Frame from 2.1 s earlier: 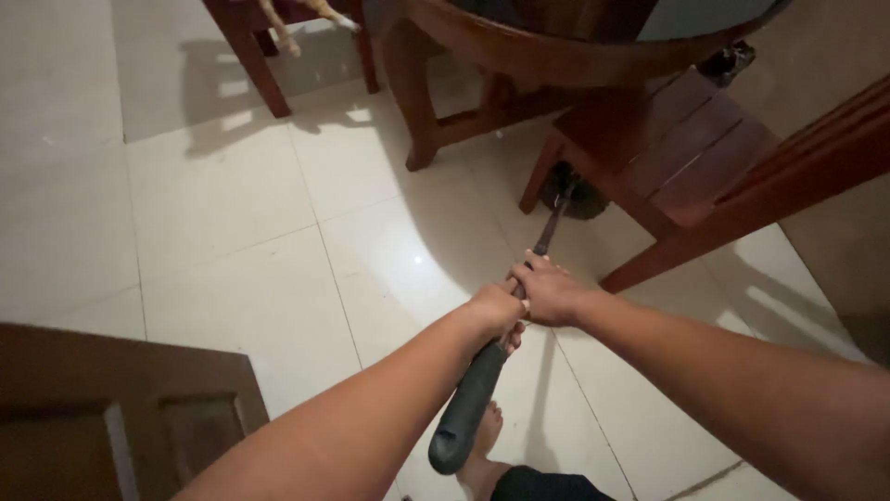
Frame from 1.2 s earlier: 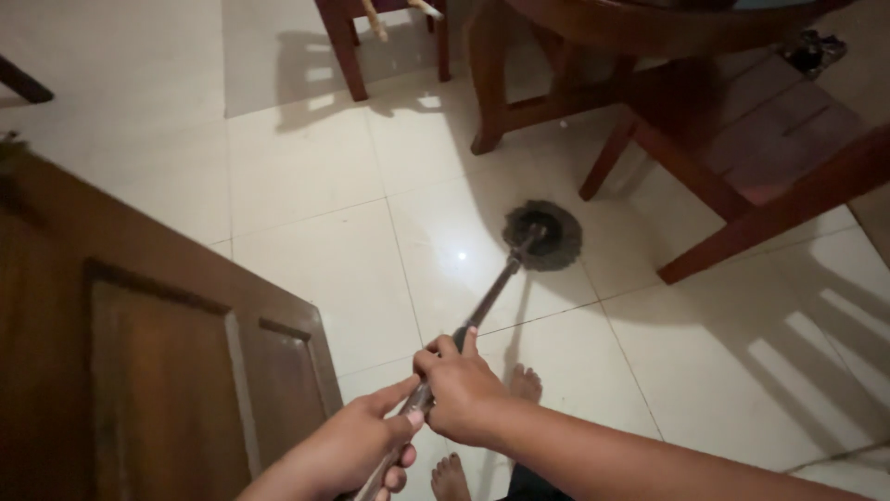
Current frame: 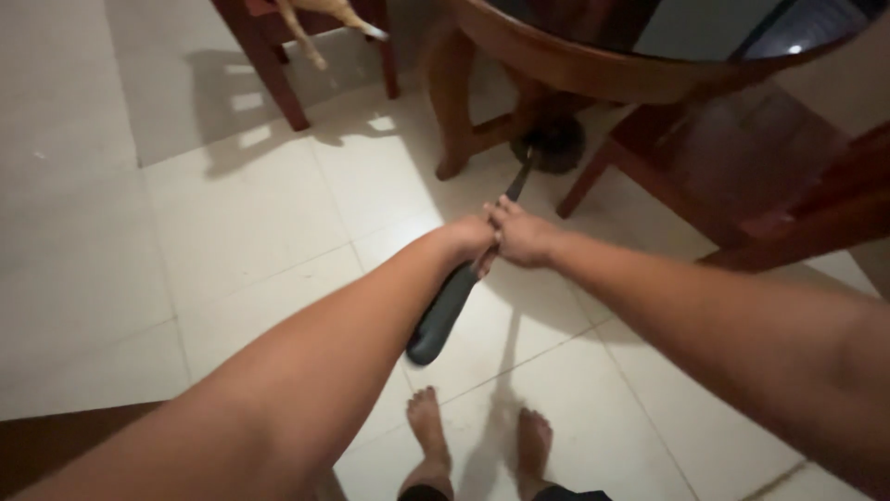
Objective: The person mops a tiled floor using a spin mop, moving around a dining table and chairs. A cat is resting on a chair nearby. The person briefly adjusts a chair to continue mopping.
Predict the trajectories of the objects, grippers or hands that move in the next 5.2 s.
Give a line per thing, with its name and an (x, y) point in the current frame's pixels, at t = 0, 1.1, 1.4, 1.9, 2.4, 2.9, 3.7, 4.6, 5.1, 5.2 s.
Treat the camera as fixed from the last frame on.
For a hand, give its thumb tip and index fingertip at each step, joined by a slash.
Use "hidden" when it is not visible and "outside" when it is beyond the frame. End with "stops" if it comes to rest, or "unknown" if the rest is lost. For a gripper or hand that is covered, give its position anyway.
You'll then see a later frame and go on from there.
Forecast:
spin mop with steel handle and grey head: (510, 195) (491, 160) (518, 147) (444, 191) (351, 222) (445, 230) (457, 121) (614, 154) (692, 332) (664, 322)
left hand: (501, 234)/(502, 232) (455, 204)/(458, 200) (512, 182)/(502, 188) (396, 235)/(404, 222) (201, 266)/(243, 241) (372, 239)/(399, 228) (394, 5)/(403, 30) (623, 27)/(614, 67) (688, 291)/(694, 292) (648, 274)/(657, 277)
right hand: (487, 249)/(484, 216) (453, 206)/(453, 182) (491, 182)/(493, 165) (394, 245)/(392, 218) (279, 271)/(297, 256) (416, 253)/(433, 238) (426, 129)/(454, 142) (578, 153)/(591, 177) (658, 336)/(685, 345) (634, 328)/(660, 336)

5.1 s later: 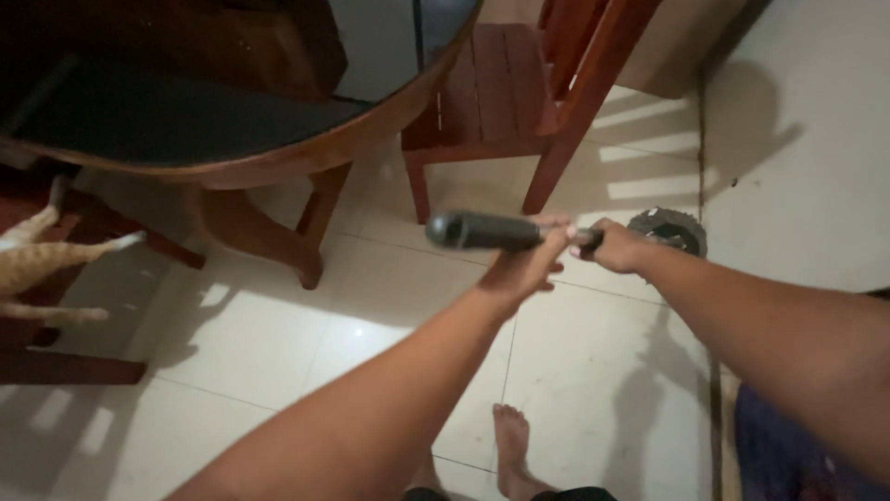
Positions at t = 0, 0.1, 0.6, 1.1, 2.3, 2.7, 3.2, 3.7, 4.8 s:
spin mop with steel handle and grey head: (590, 239) (568, 252) (349, 233) (533, 240) (484, 242) (687, 247) outside outside outside
left hand: (570, 233)/(570, 222) (535, 248)/(539, 235) (213, 157)/(253, 179) (475, 174)/(493, 194) (440, 122)/(447, 149) (830, 158)/(791, 146) outside outside outside
right hand: (568, 253)/(588, 240) (550, 264)/(569, 251) (327, 247)/(360, 247) (507, 253)/(524, 251) (461, 241)/(485, 248) (643, 257)/(666, 252) outside outside outside

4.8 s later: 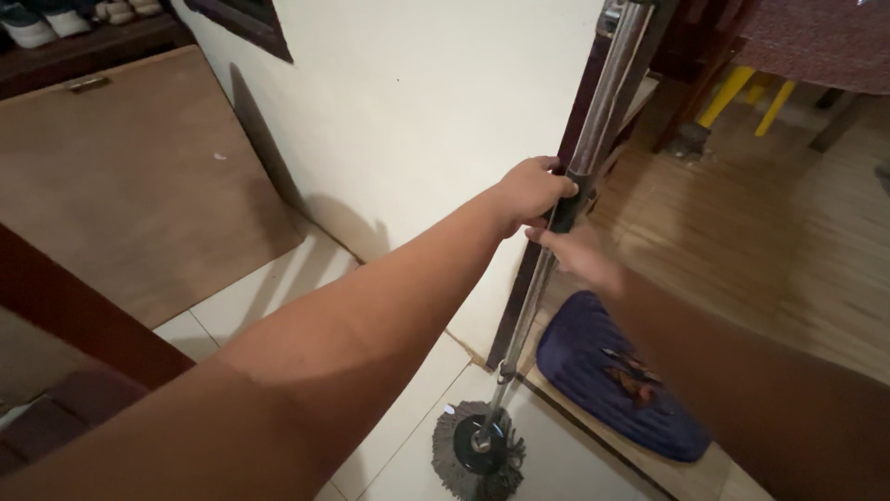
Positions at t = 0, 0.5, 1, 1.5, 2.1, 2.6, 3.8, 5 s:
spin mop with steel handle and grey head: (563, 216) (567, 218) (432, 256) (233, 426) (157, 439) (118, 488) (114, 396) outside
red wooden slat-back chair: (83, 355) (83, 355) (83, 355) (83, 355) (97, 390) (56, 402) (82, 384) (94, 398)
left hand: (571, 188)/(563, 169) (524, 205)/(503, 182) (419, 217)/(397, 203) (156, 379)/(181, 389) (80, 392)/(88, 371) (39, 450)/(30, 424) (13, 347)/(22, 356) outside
right hand: (530, 230)/(537, 229) (527, 233)/(543, 224) (411, 278)/(419, 265) (274, 413)/(252, 404) (119, 347)/(158, 305) (73, 367)/(90, 334) (41, 350)/outside outside/(226, 491)

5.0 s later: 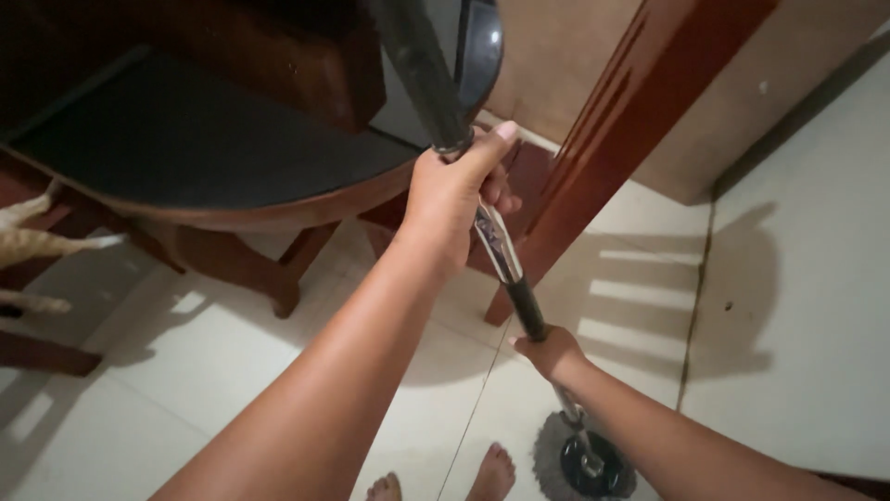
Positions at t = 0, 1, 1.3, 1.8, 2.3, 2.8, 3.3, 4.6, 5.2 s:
spin mop with steel handle and grey head: (530, 317) (212, 270) (342, 350) (455, 425) (205, 269) (132, 253) (371, 445) (177, 295) outside
left hand: (509, 128)/(491, 162) outside (150, 190)/(163, 233) (349, 324)/(344, 348) outside outside (259, 320)/(271, 329) unknown
right hand: (510, 341)/(522, 343) (251, 296)/(269, 297) (375, 371)/(385, 359) (468, 426)/(500, 426) (249, 290)/(289, 294) (196, 292)/(234, 283) (410, 464)/(437, 455) (157, 334)/(193, 327) outside

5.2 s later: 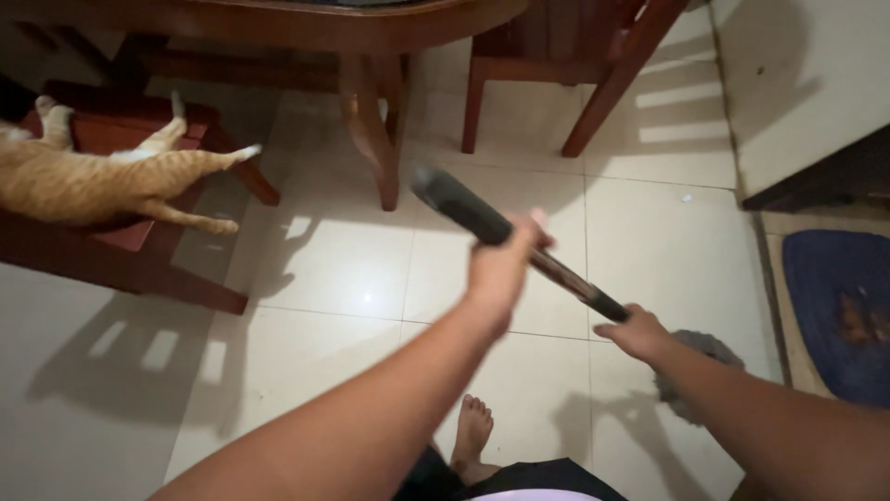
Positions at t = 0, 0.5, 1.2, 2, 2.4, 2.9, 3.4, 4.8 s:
spin mop with steel handle and grey head: (609, 308) (598, 358) (267, 297) (623, 430) (600, 475) (171, 497) outside (335, 476)
left hand: (533, 218)/(536, 233) (538, 339)/(540, 333) outside/(1, 171) (574, 390)/(564, 401) (528, 484)/(520, 479) outside outside outside
right hand: (594, 327)/(617, 318) (583, 361)/(614, 363) (276, 299)/(318, 284) (598, 407)/(616, 389) (584, 445)/(603, 424) (214, 446)/(255, 415) (136, 456)/(160, 421) (356, 412)/(369, 394)

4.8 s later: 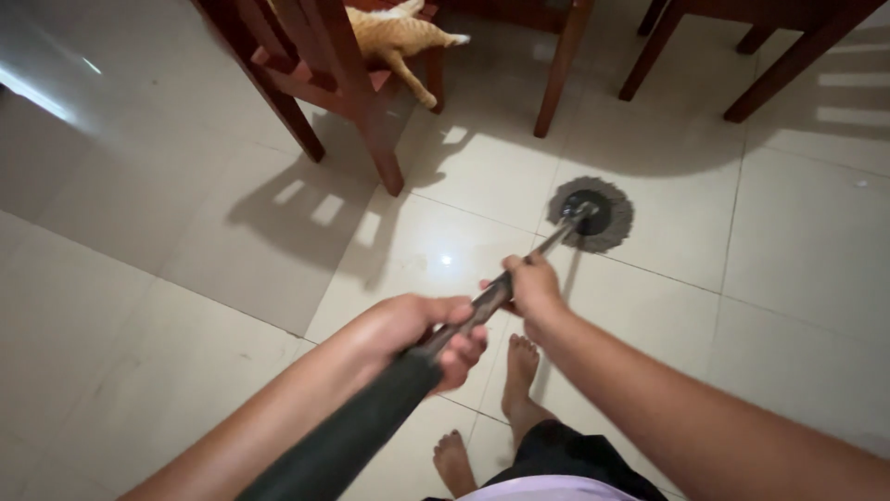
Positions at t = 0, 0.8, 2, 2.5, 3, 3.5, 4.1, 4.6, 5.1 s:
spin mop with steel handle and grey head: (501, 289) (582, 162) (398, 333) (598, 353) (663, 423) (412, 403) (424, 450) outside (452, 480)
left hand: (468, 305)/(481, 312) (580, 161)/(586, 169) (331, 333)/(369, 331) (584, 356)/(576, 365) (642, 426)/(626, 435) (353, 385)/(382, 398) (384, 434)/(369, 449) outside (434, 479)/(440, 486)
right hand: (511, 260)/(518, 255) (569, 153)/(572, 166) (397, 313)/(401, 337) (605, 333)/(596, 345) (648, 433)/(655, 401) (389, 412)/(410, 387) (417, 446)/(421, 439) outside (449, 478)/(472, 474)

